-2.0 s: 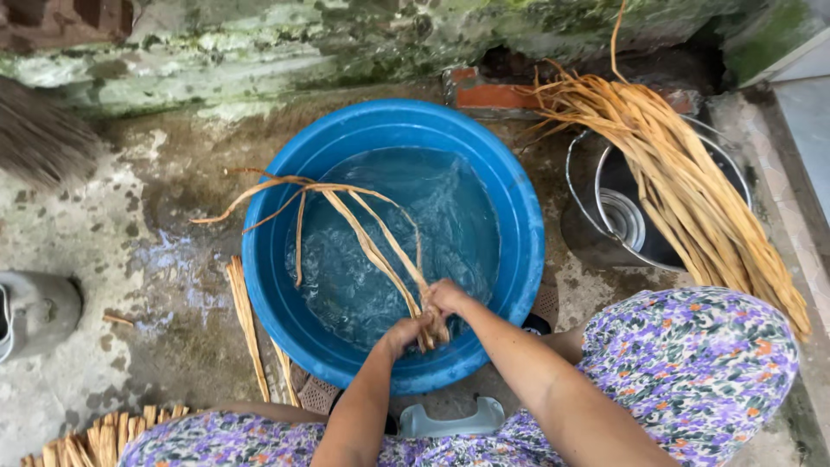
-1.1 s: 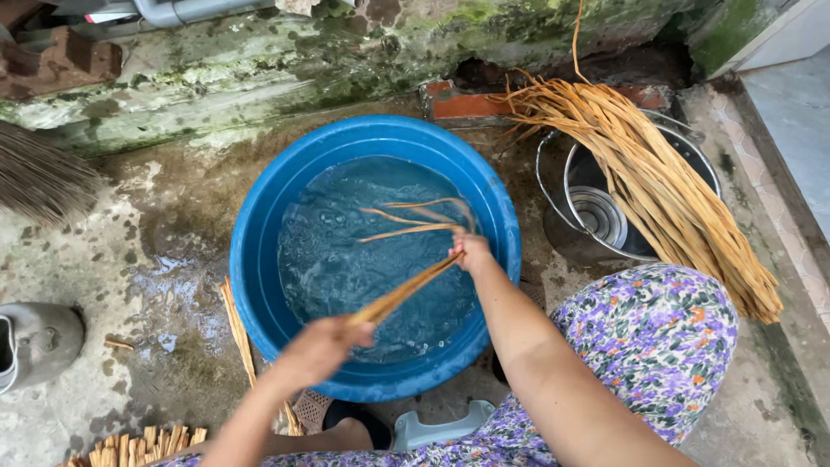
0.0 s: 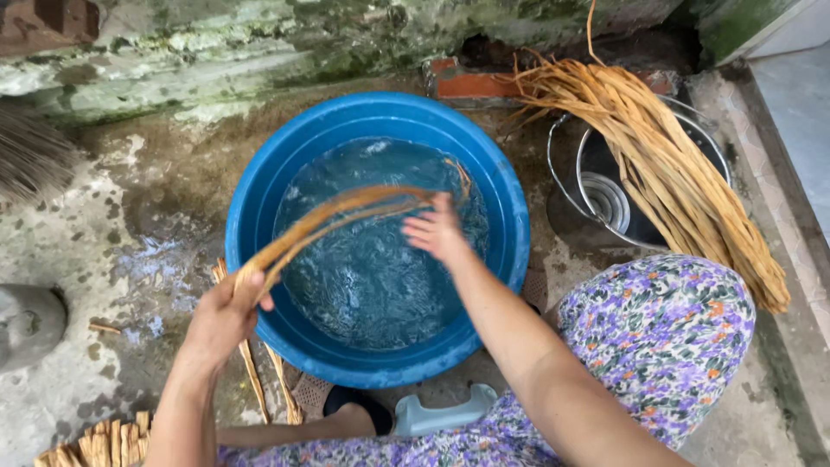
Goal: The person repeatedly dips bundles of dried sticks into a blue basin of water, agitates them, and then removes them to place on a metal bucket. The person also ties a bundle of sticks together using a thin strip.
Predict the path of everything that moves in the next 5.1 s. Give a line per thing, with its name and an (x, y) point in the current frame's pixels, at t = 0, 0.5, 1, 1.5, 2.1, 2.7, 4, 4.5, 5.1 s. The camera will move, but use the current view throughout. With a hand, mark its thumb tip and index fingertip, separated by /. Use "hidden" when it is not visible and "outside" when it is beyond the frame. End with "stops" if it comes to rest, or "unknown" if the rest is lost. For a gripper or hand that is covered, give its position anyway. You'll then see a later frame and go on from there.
small bunch of dried stalks: (344, 208) (406, 259) (302, 194) (409, 254) (343, 208) (318, 176) (340, 200) (342, 198) (427, 249)
left hand: (259, 272)/(276, 280) (358, 307)/(358, 338) (316, 281)/(325, 274) (328, 294)/(338, 310) (388, 295)/(391, 316) (237, 260)/(255, 269) (378, 305)/(372, 306) (391, 294)/(395, 307) (366, 319)/(367, 319)
right hand: (444, 186)/(420, 209) (418, 208)/(415, 208) (364, 222)/(353, 239) (459, 204)/(456, 204) (351, 250)/(352, 252) (426, 189)/(411, 218) (398, 282)/(402, 273) (392, 267)/(397, 264) (471, 192)/(463, 195)

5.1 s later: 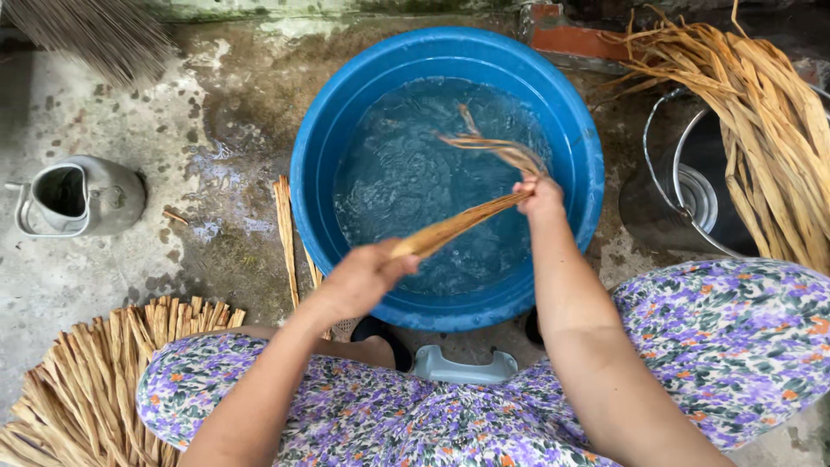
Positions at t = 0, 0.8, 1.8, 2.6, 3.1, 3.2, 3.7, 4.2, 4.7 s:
small bunch of dried stalks: (480, 211) (463, 203) (389, 144) (432, 156) (453, 168) (449, 163) (449, 169) (428, 149) (447, 161)
left hand: (411, 263)/(410, 264) (370, 227)/(372, 247) (334, 212)/(346, 218) (383, 214)/(373, 211) (402, 246)/(391, 244) (414, 242)/(408, 249) (456, 265)/(455, 276) (397, 225)/(402, 229) (382, 228)/(385, 231)
right hand: (537, 164)/(528, 165) (535, 162)/(528, 163) (486, 152)/(476, 171) (479, 206)/(500, 200) (493, 210)/(499, 212) (471, 215)/(486, 217) (442, 187)/(442, 188) (376, 198)/(376, 189) (521, 156)/(502, 173)

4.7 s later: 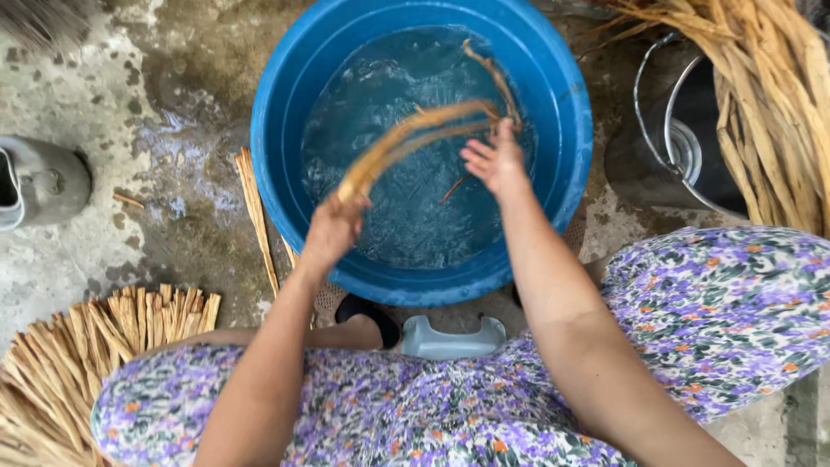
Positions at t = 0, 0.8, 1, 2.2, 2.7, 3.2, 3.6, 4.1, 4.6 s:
small bunch of dried stalks: (428, 125) (451, 113) (458, 115) outside (777, 135) hidden hidden hidden hidden
small bunch of dried stalks: (258, 218) (258, 218) (258, 218) (258, 218) (258, 218) (258, 218) (258, 218) (251, 212) (232, 229)
left hand: (361, 201)/(364, 204) (387, 218)/(379, 210) (399, 208)/(394, 218) unknown
right hand: (506, 115)/(486, 134) (455, 198)/(452, 207) (408, 219)/(406, 213) outside (807, 233)/outside (817, 156)/outside (703, 94)/(698, 67) (699, 100)/(692, 75) (677, 86)/(670, 60)

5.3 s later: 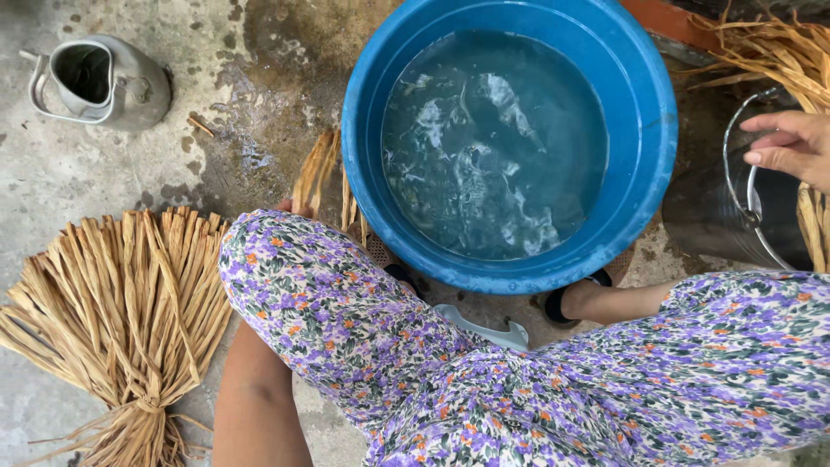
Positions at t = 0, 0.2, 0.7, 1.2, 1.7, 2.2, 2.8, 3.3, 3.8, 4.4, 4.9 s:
small bunch of dried stalks: (311, 182) (304, 185) (263, 168) (253, 70) (428, 125) (419, 119) (416, 116) (463, 105) (481, 101) (515, 136) (455, 136)
left hand: (306, 215)/(308, 214) (304, 209)/(307, 210) (259, 182)/(263, 184) (383, 91)/(393, 62) (416, 144)/(397, 133) (463, 206)/(449, 199) (462, 209)/(457, 209) (471, 183)/(476, 191) (494, 196)/(481, 201) (434, 192)/(434, 203) (354, 153)/(366, 152)
right hand: (754, 158)/(748, 127) (751, 160)/(747, 130) (737, 162)/(731, 133) (716, 161)/(716, 132) (651, 180)/(645, 154) (457, 174)/(459, 171) (473, 210)/(470, 213) (461, 187)/(452, 191) (479, 172)/(471, 167) (451, 155)/(436, 156) (594, 159)/(566, 167)

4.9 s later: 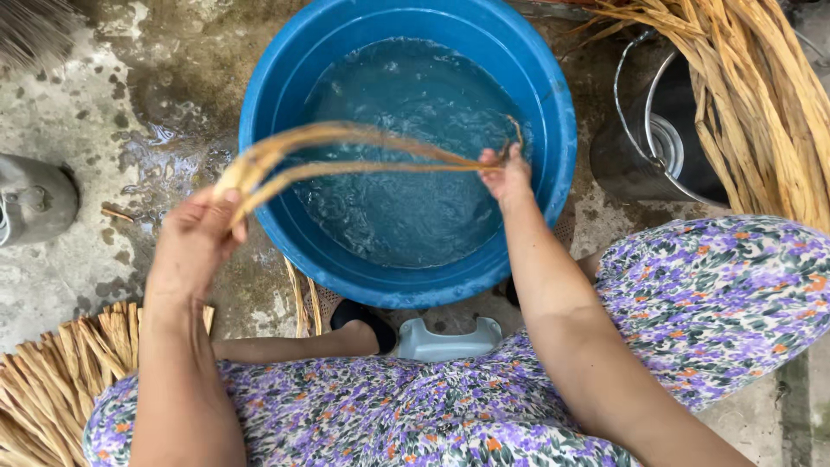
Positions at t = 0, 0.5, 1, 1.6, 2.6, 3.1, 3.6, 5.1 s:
small bunch of dried stalks: (357, 149) (430, 158) (384, 115) (374, 135) (383, 121) (406, 127) (461, 148) (394, 123)
left hand: (241, 201)/(257, 195) (398, 258)/(403, 264) (332, 209)/(343, 207) (282, 196)/(299, 197) (357, 199)/(344, 196) (381, 211)/(376, 221) (453, 226)/(445, 258) (423, 171)/(434, 177)
right hand: (512, 130)/(490, 144) (420, 169)/(412, 162) (353, 172)/(339, 174) (506, 127)/(485, 140) (398, 197)/(418, 176) (447, 176)/(450, 181) (452, 148)/(449, 148) (415, 216)/(406, 208)

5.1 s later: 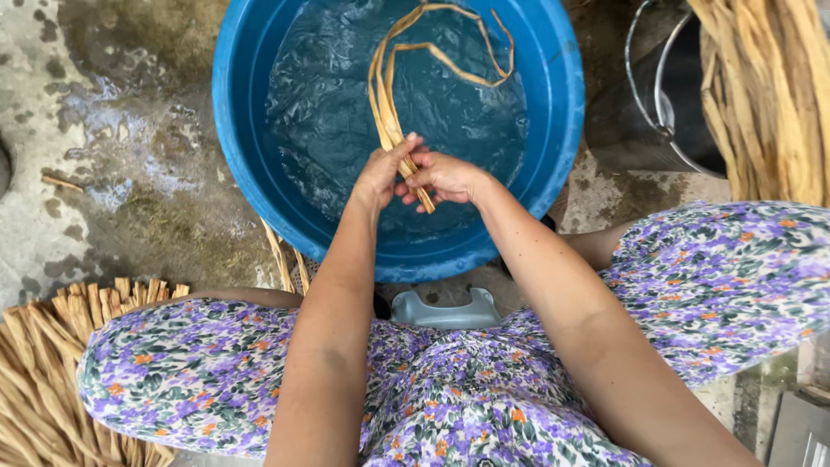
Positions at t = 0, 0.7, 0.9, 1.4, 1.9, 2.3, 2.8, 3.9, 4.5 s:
small bunch of dried stalks: (385, 78) (381, 73) (368, 66) (368, 59) (378, 69) (372, 72) (361, 67) hidden (757, 131)
left hand: (415, 131)/(425, 138) (404, 113)/(419, 112) (392, 110)/(404, 102) (408, 111)/(417, 103) (410, 116)/(414, 103) (397, 113)/(399, 100) (396, 111)/(401, 99) outside outside
right hand: (407, 180)/(396, 172) (426, 164)/(417, 177) (432, 156)/(417, 165) (448, 132)/(429, 141) (424, 165)/(423, 151) (425, 177)/(417, 157) (425, 161)/(424, 150) unknown

